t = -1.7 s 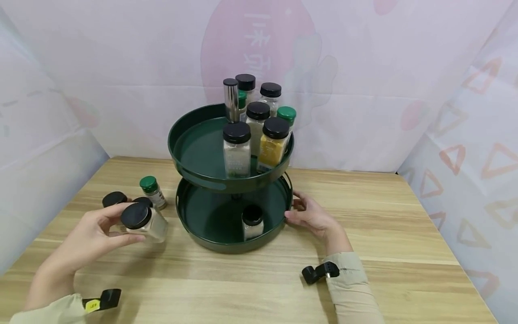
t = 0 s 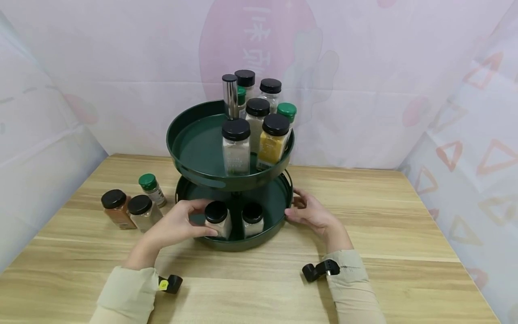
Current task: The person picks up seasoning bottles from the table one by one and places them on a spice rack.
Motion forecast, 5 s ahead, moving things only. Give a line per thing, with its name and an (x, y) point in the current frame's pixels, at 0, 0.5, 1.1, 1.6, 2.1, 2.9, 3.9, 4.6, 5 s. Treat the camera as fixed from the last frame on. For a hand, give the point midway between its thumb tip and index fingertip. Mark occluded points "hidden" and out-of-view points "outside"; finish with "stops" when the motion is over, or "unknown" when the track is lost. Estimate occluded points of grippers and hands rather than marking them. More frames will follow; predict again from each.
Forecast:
left hand: (213, 218) (216, 221) (215, 221) (203, 220) (151, 202) (106, 196) (117, 202) (117, 206) (110, 210)

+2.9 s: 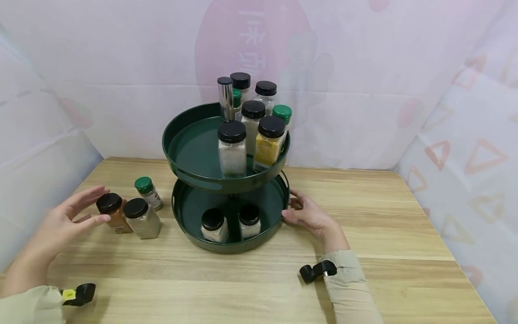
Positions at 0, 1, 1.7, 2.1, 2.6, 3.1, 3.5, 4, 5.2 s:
black-lidded jar of red-brown spice: (115, 213) (115, 212) (115, 214) (110, 218) (108, 226) (124, 229) (138, 221) (161, 206) (193, 210)
left hand: (101, 200) (112, 205) (112, 210) (106, 213) (101, 222) (116, 227) (129, 221) (154, 208) (191, 210)

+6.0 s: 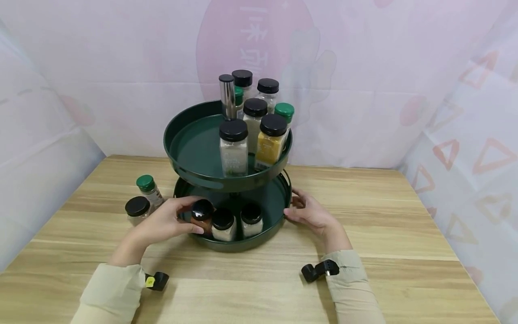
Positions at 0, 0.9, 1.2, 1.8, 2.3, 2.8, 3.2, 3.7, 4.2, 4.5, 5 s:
black-lidded jar of gray powder: (138, 211) (138, 211) (138, 211) (138, 211) (138, 211) (143, 216) (145, 215) (144, 217) (144, 212) (144, 207) (154, 200)
left hand: (201, 216) (206, 219) (201, 216) (160, 202) (137, 202) (146, 211) (145, 213) (142, 216) (141, 213) (142, 208) (152, 203)

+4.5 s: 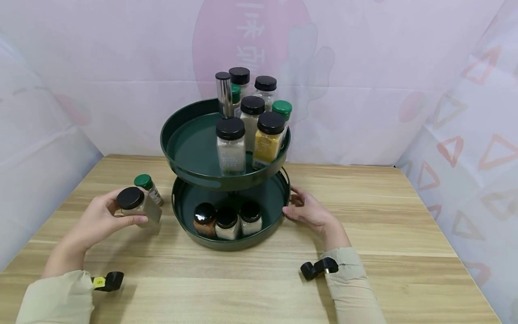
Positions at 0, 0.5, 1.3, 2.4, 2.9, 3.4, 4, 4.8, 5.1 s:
black-lidded jar of gray powder: (139, 207) (149, 201) (172, 197) (186, 207) stops
left hand: (140, 208) (150, 203) (173, 199) (191, 210) (192, 212) (192, 213) (192, 212) (156, 197) (138, 181)

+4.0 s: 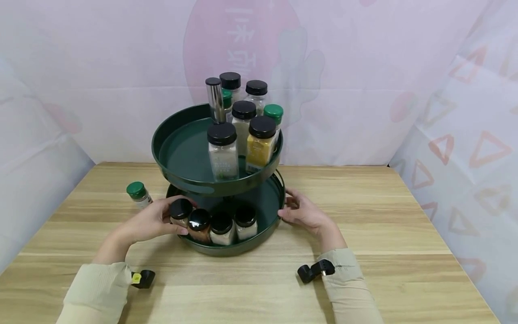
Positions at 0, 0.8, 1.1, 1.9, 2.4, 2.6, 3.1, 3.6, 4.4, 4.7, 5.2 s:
small green-capped spice bottle: (139, 194) (139, 194) (139, 194) (143, 198) (143, 198) (143, 198) (143, 198) (139, 188) (158, 185) (165, 189) (170, 195)
left hand: (187, 218) (150, 205) (130, 189) (136, 184) (139, 188) (138, 188) (139, 188) (135, 180) (153, 180) (162, 185) (169, 195)

